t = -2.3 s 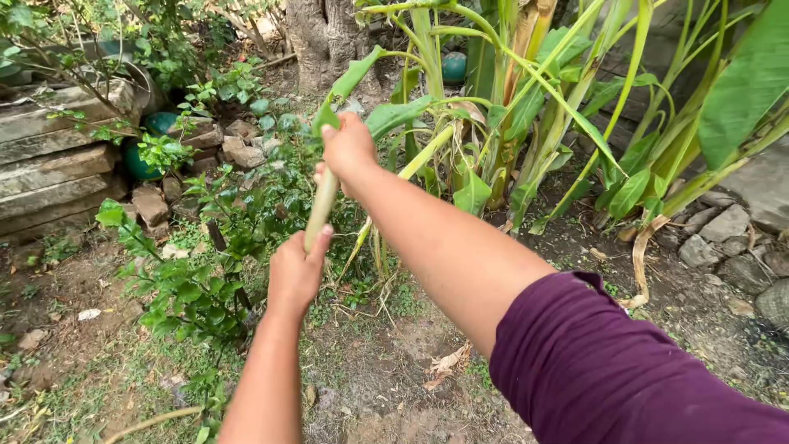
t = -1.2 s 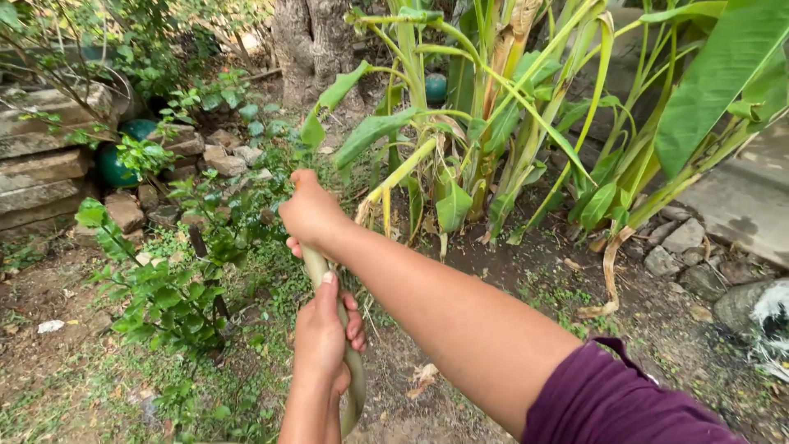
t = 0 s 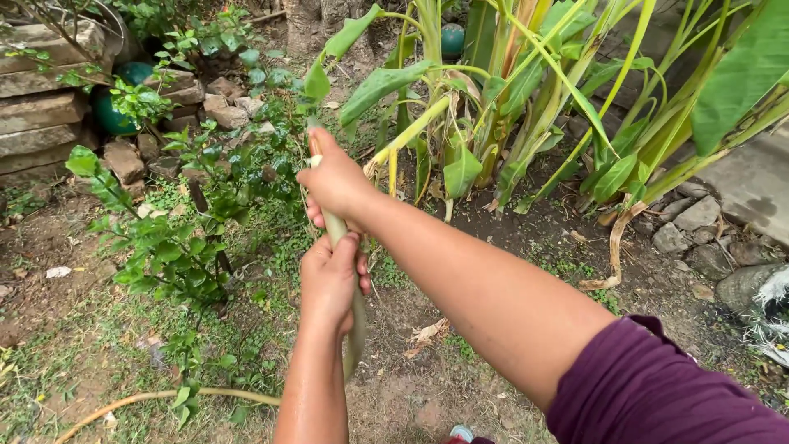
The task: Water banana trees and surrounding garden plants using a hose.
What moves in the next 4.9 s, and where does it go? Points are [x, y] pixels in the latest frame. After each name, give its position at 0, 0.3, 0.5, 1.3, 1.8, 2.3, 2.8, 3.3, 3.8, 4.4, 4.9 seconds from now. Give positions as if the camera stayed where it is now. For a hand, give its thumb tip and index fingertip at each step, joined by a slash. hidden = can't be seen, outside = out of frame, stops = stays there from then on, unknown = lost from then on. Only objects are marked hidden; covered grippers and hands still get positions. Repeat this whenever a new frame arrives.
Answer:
pale green garden hose: [338, 234] [345, 238] [351, 242] [353, 235] [363, 240] [441, 196] [575, 144] [582, 112] [555, 134] [544, 134] [583, 132]
left hand: [353, 234]/[360, 247] [360, 239]/[366, 248] [361, 244]/[370, 244] [375, 246]/[376, 245] [384, 247]/[384, 251] [462, 196]/[460, 209] [601, 151]/[597, 157] [602, 128]/[595, 133] [572, 145]/[567, 148] [558, 148]/[554, 149] [597, 145]/[594, 146]
right hand: [300, 176]/[309, 132] [308, 188]/[314, 145] [317, 192]/[321, 153] [323, 188]/[332, 152] [336, 193]/[342, 157] [425, 151]/[436, 114] [555, 94]/[567, 53] [573, 64]/[580, 29] [549, 94]/[557, 64] [536, 93]/[546, 68] [572, 89]/[578, 62]

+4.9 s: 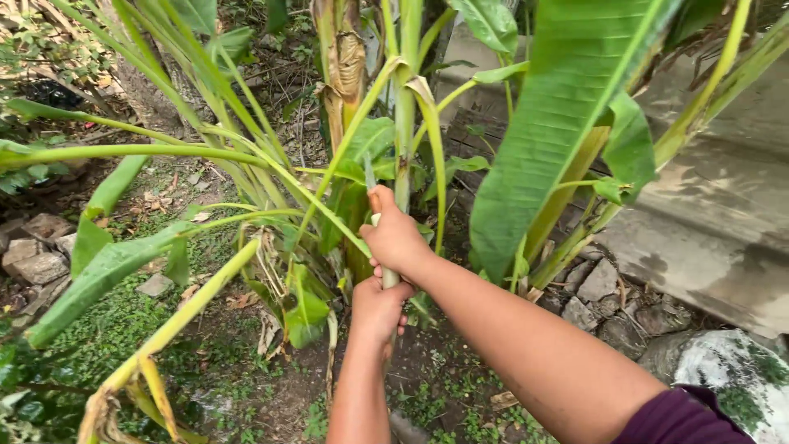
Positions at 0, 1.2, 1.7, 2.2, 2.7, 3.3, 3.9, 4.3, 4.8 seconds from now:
pale green garden hose: [390, 277] [370, 304] [370, 310] [368, 310] [302, 312] [258, 320] [263, 319] [274, 297] [307, 308]
left hand: [412, 290]/[408, 291] [392, 312]/[383, 293] [392, 314]/[386, 299] [390, 311]/[386, 305] [322, 310]/[321, 307] [277, 316]/[278, 311] [284, 314]/[284, 313] [298, 295]/[298, 293] [327, 305]/[329, 301]
right hand: [363, 230]/[370, 193] [350, 248]/[369, 213] [363, 261]/[381, 228] [363, 263]/[377, 231] [290, 269]/[294, 226] [239, 276]/[238, 234] [246, 276]/[247, 234] [256, 255]/[261, 212] [288, 270]/[287, 225]

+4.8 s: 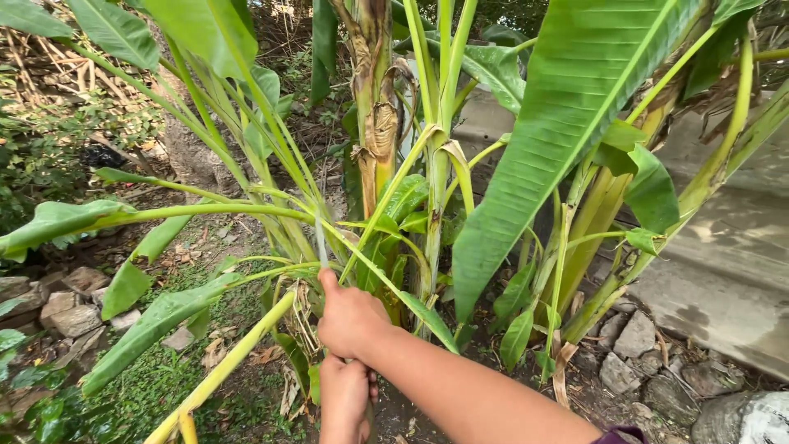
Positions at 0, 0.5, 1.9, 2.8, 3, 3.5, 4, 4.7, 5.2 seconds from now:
pale green garden hose: [348, 360] [329, 369] [355, 362] [372, 348] [384, 350] [364, 371] [337, 380] [410, 344] [372, 360]
left hand: [366, 356]/[367, 353] [346, 363]/[346, 358] [357, 328]/[368, 338] [383, 335]/[385, 331] [399, 341]/[399, 333] [377, 355]/[378, 348] [345, 362]/[346, 357] [428, 342]/[428, 334] [385, 347]/[386, 338]
right hand: [331, 322]/[329, 278] [306, 328]/[298, 282] [329, 298]/[323, 260] [347, 295]/[346, 253] [363, 302]/[364, 257] [338, 317]/[339, 274] [302, 327]/[299, 278] [395, 300]/[395, 258] [349, 309]/[353, 265]

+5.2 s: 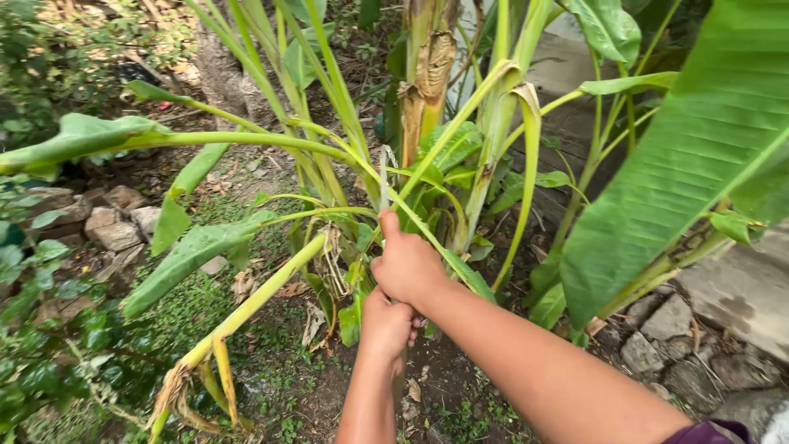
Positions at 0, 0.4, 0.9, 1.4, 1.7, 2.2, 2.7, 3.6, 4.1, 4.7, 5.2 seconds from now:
pale green garden hose: [398, 314] [369, 313] [378, 317] [374, 316] [373, 315] [375, 316] [371, 316] [376, 317] [379, 320] [391, 322] [391, 321]
left hand: [412, 303]/[414, 295] [386, 304]/[387, 298] [394, 308]/[394, 301] [390, 309]/[391, 301] [388, 310]/[389, 301] [391, 311]/[392, 302] [385, 311]/[386, 304] [392, 313]/[394, 310] [395, 315]/[399, 312] [406, 317]/[412, 317] [406, 317]/[411, 313]
right hand: [380, 261]/[388, 215] [351, 263]/[354, 216] [358, 265]/[362, 222] [353, 269]/[354, 222] [350, 271]/[353, 223] [356, 270]/[359, 224] [349, 273]/[347, 222] [351, 279]/[342, 227] [355, 282]/[348, 230] [369, 279]/[366, 232] [371, 278]/[365, 230]

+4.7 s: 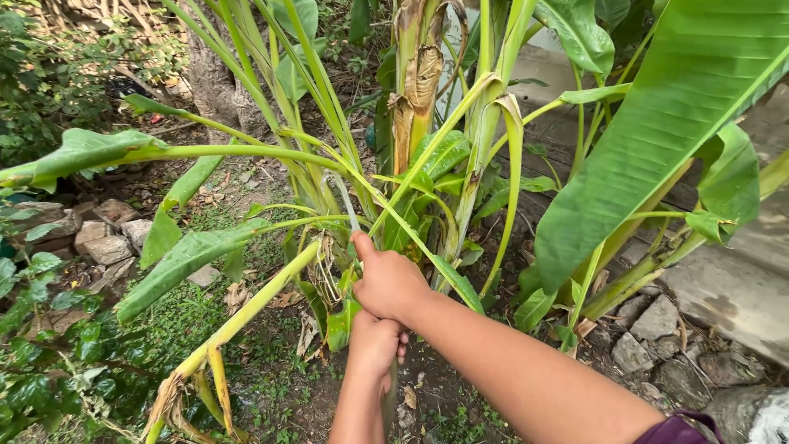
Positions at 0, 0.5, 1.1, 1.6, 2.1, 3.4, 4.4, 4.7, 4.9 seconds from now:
pale green garden hose: [386, 326] [387, 324] [372, 331] [389, 335] [390, 337] [406, 333] [435, 327] stops
left hand: [401, 321]/[407, 320] [401, 320]/[406, 316] [391, 323]/[391, 316] [404, 322]/[408, 318] [402, 326]/[404, 318] [419, 322]/[420, 315] [449, 319]/[449, 312] [444, 319]/[445, 310] [451, 319]/[453, 312]
right hand: [363, 283]/[359, 237] [365, 282]/[358, 236] [349, 287]/[347, 236] [370, 286]/[370, 232] [369, 288]/[367, 236] [390, 285]/[391, 232] [422, 278]/[428, 228] [420, 278]/[424, 231] [427, 276]/[433, 230]

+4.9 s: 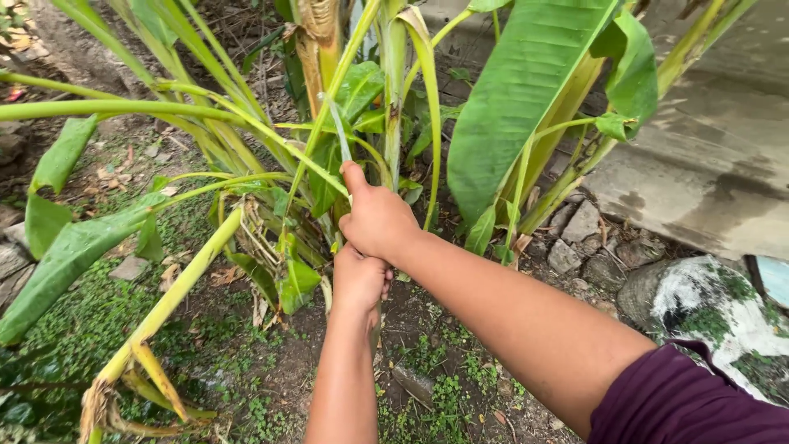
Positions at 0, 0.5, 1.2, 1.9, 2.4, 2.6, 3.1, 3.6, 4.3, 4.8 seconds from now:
pale green garden hose: [371, 265] [428, 264] [444, 263] [377, 282] [394, 289] [409, 292] [431, 300] [517, 302] [576, 268] [547, 241]
left hand: [385, 257]/[386, 250] [444, 259]/[448, 251] [460, 255]/[462, 250] [389, 275]/[390, 266] [408, 279]/[410, 273] [423, 285]/[427, 278] [440, 296]/[444, 290] [530, 295]/[533, 290] [591, 269]/[596, 256] [554, 241]/[559, 236]
right hand: [351, 218]/[350, 169] [419, 217]/[424, 169] [437, 211]/[447, 162] [363, 230]/[367, 177] [385, 235]/[397, 185] [406, 238]/[421, 190] [429, 246]/[444, 198] [518, 249]/[535, 198] [578, 223]/[593, 178] [545, 198]/[560, 158]

